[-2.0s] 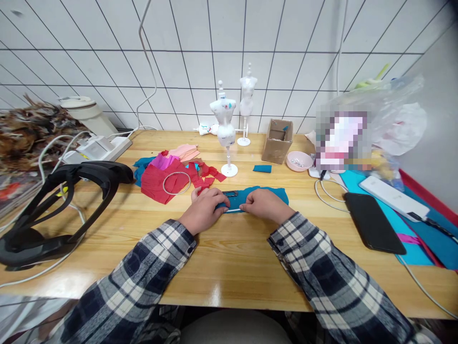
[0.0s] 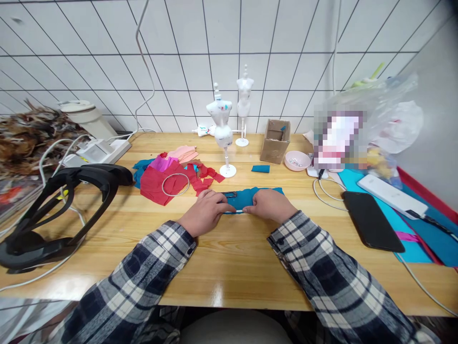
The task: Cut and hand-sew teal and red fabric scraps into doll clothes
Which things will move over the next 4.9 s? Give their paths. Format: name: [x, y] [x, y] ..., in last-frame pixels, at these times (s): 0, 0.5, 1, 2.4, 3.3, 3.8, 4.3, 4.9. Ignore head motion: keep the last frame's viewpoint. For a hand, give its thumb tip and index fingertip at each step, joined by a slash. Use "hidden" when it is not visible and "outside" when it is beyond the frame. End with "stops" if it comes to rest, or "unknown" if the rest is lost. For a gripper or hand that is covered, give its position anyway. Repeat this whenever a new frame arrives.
white tape roll: [175, 184] [175, 184] [175, 184] [175, 183] [175, 182] [177, 185] [212, 189] [222, 198]
black thread snips: [228, 195] [223, 196] [214, 193] [217, 198] stops
red fabric scrap: [162, 183] [162, 183] [162, 183] [157, 182] [171, 179] [165, 177] [162, 184] [162, 184]
white tape strip: [233, 212] [213, 205] stops
left hand: [223, 209]/[236, 212] [218, 201]/[222, 194] [211, 198]/[208, 196] [200, 190]/[198, 183] [168, 170]/[165, 165] [187, 191]/[180, 194] [205, 193]/[205, 196] [219, 211]/[223, 215]
right hand: [245, 210]/[256, 210] [246, 210]/[243, 212] [245, 209]/[240, 211] [246, 198]/[246, 194] [242, 198]/[237, 192] [241, 200]/[236, 195] [236, 202]/[229, 181] [238, 193]/[232, 192]

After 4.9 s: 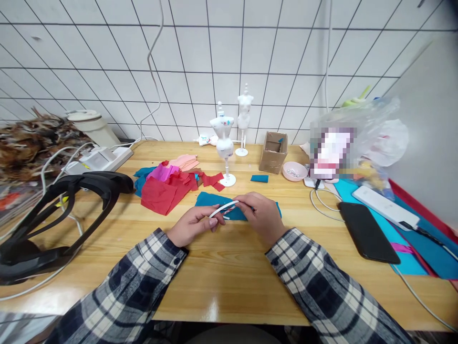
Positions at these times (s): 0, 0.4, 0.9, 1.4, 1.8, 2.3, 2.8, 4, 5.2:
white tape roll: [223, 208] [218, 211] [220, 204] [216, 207] [216, 207] [215, 206] [213, 196] [222, 213] [203, 197]
white tape strip: hidden hidden hidden hidden hidden hidden [236, 197] [224, 203] [219, 204]
left hand: [219, 220]/[223, 224] [222, 222]/[231, 215] [223, 219]/[232, 202] [224, 219]/[230, 214] [224, 217]/[227, 217] [224, 218]/[226, 218] [216, 208]/[216, 211] [219, 224]/[220, 226] [203, 198]/[206, 204]
right hand: [238, 203]/[233, 202] [234, 212]/[228, 202] [228, 216]/[227, 204] [226, 217]/[225, 209] [226, 220]/[228, 217] [228, 217]/[227, 218] [255, 193]/[254, 193] [235, 211]/[223, 206] [241, 212]/[234, 220]

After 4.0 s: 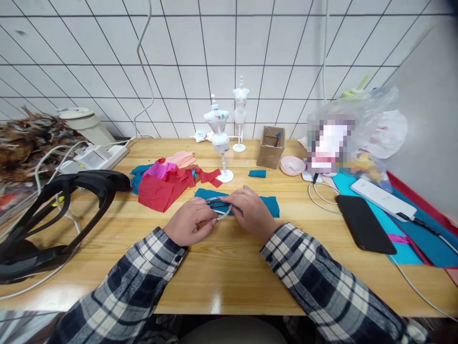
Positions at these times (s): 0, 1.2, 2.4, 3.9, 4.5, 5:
white tape roll: [218, 208] [199, 193] [172, 188] stops
white tape strip: [220, 199] [215, 199] [232, 200] hidden [234, 212] [232, 213]
left hand: [215, 220]/[217, 222] [200, 194]/[202, 200] [183, 186]/[174, 176] [220, 213]/[222, 211] [230, 211]/[237, 207] [228, 207]/[236, 205]
right hand: [232, 206]/[220, 202] [237, 207]/[230, 215] [247, 190]/[246, 186] [223, 213]/[221, 210] [238, 207]/[240, 204] [236, 209]/[240, 208]

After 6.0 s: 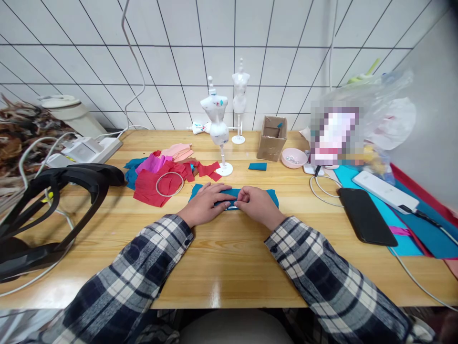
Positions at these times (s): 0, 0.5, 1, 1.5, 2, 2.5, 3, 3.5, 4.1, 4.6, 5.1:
white tape strip: [233, 207] [234, 209] [236, 208] [241, 207] stops
left hand: [230, 204]/[236, 200] [234, 206]/[236, 197] [233, 207]/[236, 191] [232, 206]/[236, 191] [230, 206]/[235, 194] [229, 206]/[234, 194] unknown
right hand: [237, 204]/[239, 204] [237, 204]/[239, 204] [240, 205]/[243, 202] [248, 205]/[250, 200] [249, 206]/[252, 202] [249, 205]/[253, 202] [250, 205]/[251, 202] [254, 207]/[262, 200] [257, 191]/[259, 191] [236, 201]/[243, 200] [250, 185]/[258, 191]

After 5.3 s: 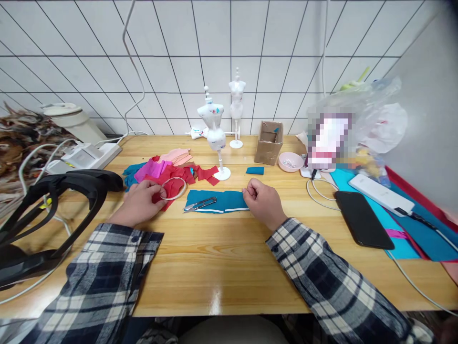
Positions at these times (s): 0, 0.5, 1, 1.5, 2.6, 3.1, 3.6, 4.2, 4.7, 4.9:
white tape roll: [172, 188] [214, 196] [208, 200] [208, 199] [214, 203] [208, 199] [207, 201] [221, 196] [222, 193] [217, 196]
red fabric scrap: [165, 185] [165, 197] stops
left hand: [170, 197]/[165, 197] [217, 214]/[213, 212] [218, 214]/[217, 214] [217, 215]/[220, 212] [219, 219]/[224, 206] [218, 214]/[221, 207] [219, 218]/[221, 210] [217, 215]/[229, 210] [218, 215]/[226, 210] [218, 216]/[223, 210]
right hand: [246, 190]/[254, 197] [232, 205]/[222, 192] [219, 214]/[219, 205] [219, 215]/[219, 206] [225, 212]/[221, 199] [222, 215]/[219, 208] [221, 210]/[224, 209] [228, 206]/[222, 205] [222, 208]/[217, 203] [221, 209]/[219, 205]

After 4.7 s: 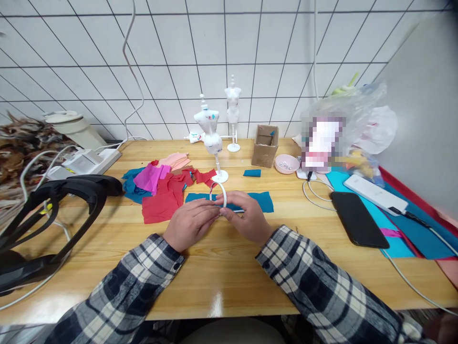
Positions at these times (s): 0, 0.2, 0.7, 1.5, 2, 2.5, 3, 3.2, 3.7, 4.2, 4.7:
white tape roll: [218, 196] [214, 199] [207, 200] [206, 201] [206, 197] [199, 198] [159, 179] [167, 190] stops
white tape strip: hidden hidden hidden hidden [222, 200] [211, 204] [249, 183] [264, 191] [265, 207] stops
left hand: [215, 218]/[223, 213] [216, 219]/[221, 212] [214, 219]/[218, 215] [213, 216]/[216, 211] [207, 209]/[209, 207] [199, 200]/[202, 203] [168, 186]/[170, 182] [183, 193]/[175, 181] [252, 209]/[249, 211] [251, 213]/[252, 213] [251, 213]/[252, 213]
right hand: [219, 211]/[214, 205] [218, 212]/[215, 208] [219, 210]/[222, 202] [225, 204]/[226, 204] [233, 196]/[233, 199] [220, 211]/[220, 214] [250, 182]/[251, 185] [265, 188]/[266, 190] [272, 201]/[282, 209] stops

